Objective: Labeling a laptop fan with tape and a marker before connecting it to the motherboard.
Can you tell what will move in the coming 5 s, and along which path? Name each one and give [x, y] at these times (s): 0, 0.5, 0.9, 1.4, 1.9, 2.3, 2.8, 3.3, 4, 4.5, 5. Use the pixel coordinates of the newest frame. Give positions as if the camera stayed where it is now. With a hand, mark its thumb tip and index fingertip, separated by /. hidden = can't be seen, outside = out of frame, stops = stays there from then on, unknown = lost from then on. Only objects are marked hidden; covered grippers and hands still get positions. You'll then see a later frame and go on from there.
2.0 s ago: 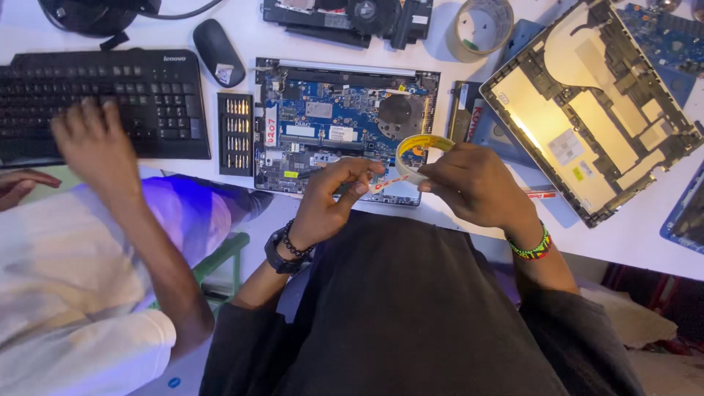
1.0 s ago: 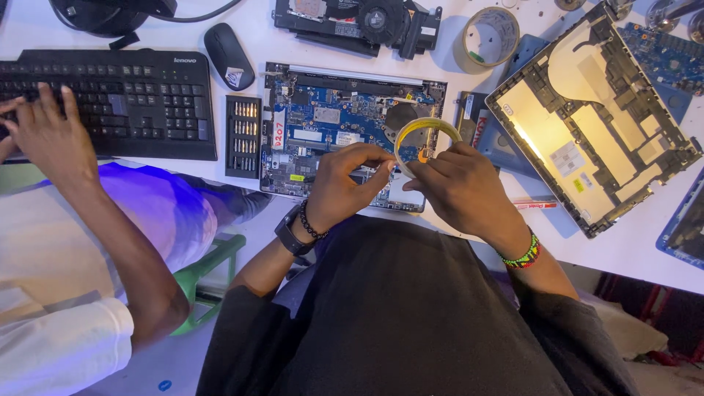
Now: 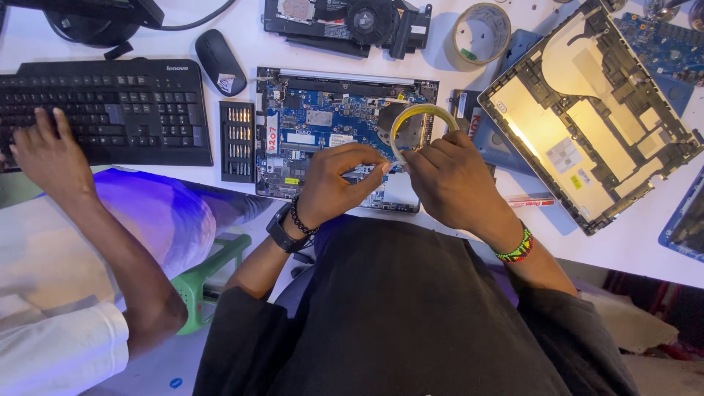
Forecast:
masking tape roll with yellow core: [424, 134] [430, 129] [431, 128] [445, 131] [462, 151] [483, 162] [468, 157] [542, 130] [603, 74] stops
tape strip marked 0207: hidden hidden hidden hidden hidden hidden hidden [446, 209] [378, 189] [377, 118] [380, 92]
left hand: [385, 166]/[388, 163] [400, 161]/[402, 155] [396, 162]/[401, 151] [406, 165]/[411, 156] [434, 190]/[430, 187] [459, 199]/[451, 214] [447, 214]/[440, 215] [445, 209]/[440, 205] [380, 183]/[373, 177] [365, 121]/[374, 117] [377, 111]/[367, 87]
right hand: [407, 165]/[407, 159] [416, 161]/[415, 159] [417, 160]/[416, 155] [430, 164]/[426, 159] [445, 188]/[446, 180] [465, 215]/[464, 200] [454, 222]/[452, 205] [516, 195]/[517, 180] [390, 170]/[386, 161] [386, 121]/[382, 111] [393, 93]/[395, 88]

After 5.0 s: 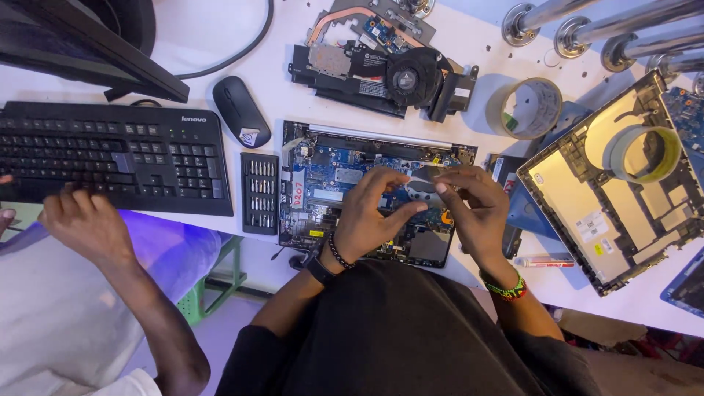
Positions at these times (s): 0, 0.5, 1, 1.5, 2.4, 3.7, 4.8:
tape strip marked 0207: [422, 181] [423, 162] [426, 99] [423, 81] [426, 78] [426, 89] [406, 207]
black laptop fan: [411, 77] [411, 77] [411, 77] [411, 77] [409, 77] [415, 83] [409, 181]
left hand: [419, 204]/[409, 176] [397, 172]/[405, 159] [415, 120]/[405, 113] [417, 102]/[397, 106] [420, 105]/[404, 106] [403, 123]/[396, 107] [365, 207]/[371, 183]
right hand: [436, 184]/[438, 178] [437, 157]/[444, 149] [439, 73]/[435, 73] [437, 55]/[425, 52] [429, 60]/[430, 49] [451, 50]/[446, 43] [431, 213]/[434, 183]

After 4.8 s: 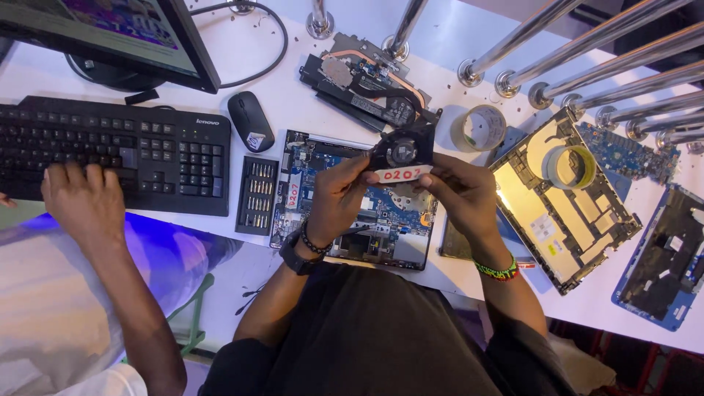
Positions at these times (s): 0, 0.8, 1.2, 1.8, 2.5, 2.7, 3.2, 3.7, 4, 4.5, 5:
tape strip marked 0207: [400, 175] [411, 209] [401, 199] [402, 207] [406, 213] [395, 212] [390, 215] [369, 214] [368, 226] [439, 256] [564, 226]
black laptop fan: [403, 152] [415, 188] [404, 177] [408, 187] [415, 193] [415, 192] [399, 197] [369, 195] [375, 207] [456, 243] [581, 218]
left hand: [367, 174]/[372, 153] [388, 212]/[389, 187] [378, 203]/[380, 176] [372, 204]/[379, 186] [385, 210]/[392, 189] [382, 209]/[387, 188] [363, 213]/[369, 194] [341, 215]/[353, 199] [338, 216]/[350, 201] [434, 244]/[445, 229] [424, 183]/[420, 165]
right hand: [421, 181]/[422, 156] [430, 213]/[433, 199] [444, 200]/[430, 180] [437, 197]/[428, 172] [422, 189]/[433, 165] [399, 205]/[423, 163] [419, 210]/[416, 173] [412, 216]/[403, 185] [393, 236]/[394, 207] [463, 260]/[461, 249] [594, 235]/[585, 234]

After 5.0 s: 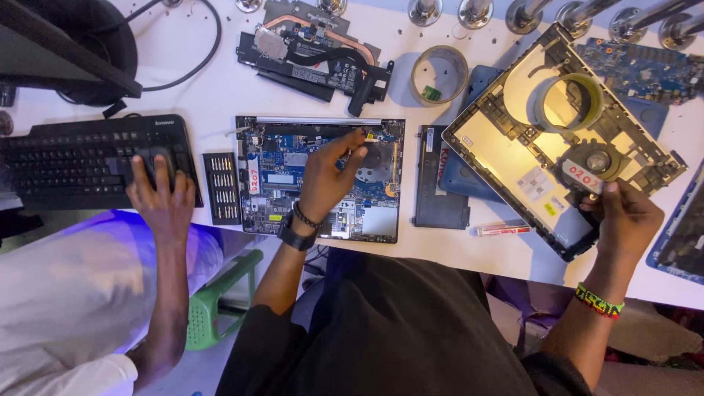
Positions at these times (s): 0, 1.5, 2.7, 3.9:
black laptop fan: [593, 164] [596, 147] stops
wide brownish tape roll: [439, 75] [425, 102] [443, 50] [443, 50]
red and white Pentel marker: [502, 229] [502, 229] [502, 229] [502, 259]
left hand: [362, 152]/[361, 131] [344, 176]/[346, 148] [370, 200]/[373, 178] [427, 271]/[430, 247]
right hand: [613, 183]/[603, 183] [425, 138]/[430, 133] [524, 221]/[524, 212] [463, 258]/[474, 248]

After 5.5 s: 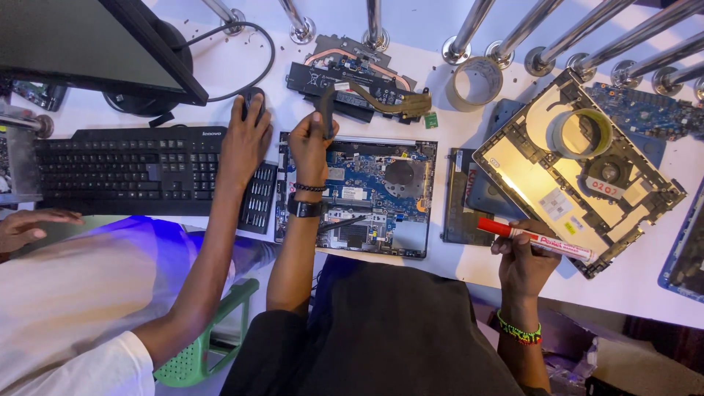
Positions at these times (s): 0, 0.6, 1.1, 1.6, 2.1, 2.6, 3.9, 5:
masking tape roll with yellow core: [581, 133] [581, 133] [581, 133] [581, 133] [581, 133] [590, 133] [400, 261] [390, 291]
red and white Pentel marker: [544, 242] [547, 245] [545, 245] [542, 243] [561, 258] [666, 304] [495, 257] [650, 297]
red marker cap: [494, 227] [496, 230] [494, 230] [492, 227] [518, 229] [651, 249] [441, 266] [414, 323]
black heat pipe heatsink: [361, 95] [368, 98] [357, 88] [347, 104] [396, 97] [394, 118] stops
left hand: [270, 127]/[266, 115] [273, 128]/[268, 117] [308, 104]/[314, 95] [270, 125]/[271, 117] [411, 132]/[407, 121] [554, 162]/[575, 147] [446, 289]/[428, 250] [412, 335]/[426, 315]
right hand: [523, 236]/[518, 228] [526, 240]/[519, 231] [524, 239]/[516, 230] [520, 238]/[515, 229] [537, 252]/[539, 233] [648, 278]/[661, 259] [478, 263]/[464, 248] [654, 309]/[640, 284]

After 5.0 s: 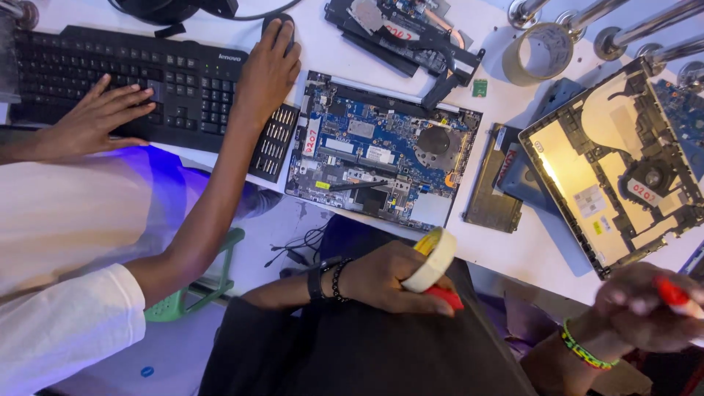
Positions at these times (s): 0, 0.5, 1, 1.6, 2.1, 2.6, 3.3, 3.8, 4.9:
masking tape roll with yellow core: [430, 260] [460, 279] [454, 240] [442, 218] [441, 211] [440, 212] [438, 217] [437, 224] [442, 229]
red and white Pentel marker: [684, 305] [535, 279] [572, 318] [530, 315] [524, 296] [523, 300] [533, 296] [531, 295] [525, 306]
red marker cap: [444, 297] [465, 302] hidden hidden hidden hidden hidden hidden hidden
left hand: [441, 309]/[457, 290] [454, 312]/[472, 280] [444, 276]/[452, 251] [443, 261]/[457, 232] [444, 255]/[458, 228] [445, 257]/[457, 229] [435, 266]/[450, 239] [429, 268]/[445, 241] [418, 268]/[433, 251]
right hand: [687, 316]/[680, 290] [502, 293]/[506, 270] [571, 330]/[576, 301] [470, 285]/[492, 284] [461, 266]/[483, 261] [460, 271]/[479, 264] [471, 272]/[490, 268] [466, 276]/[486, 268] [458, 279]/[477, 272]

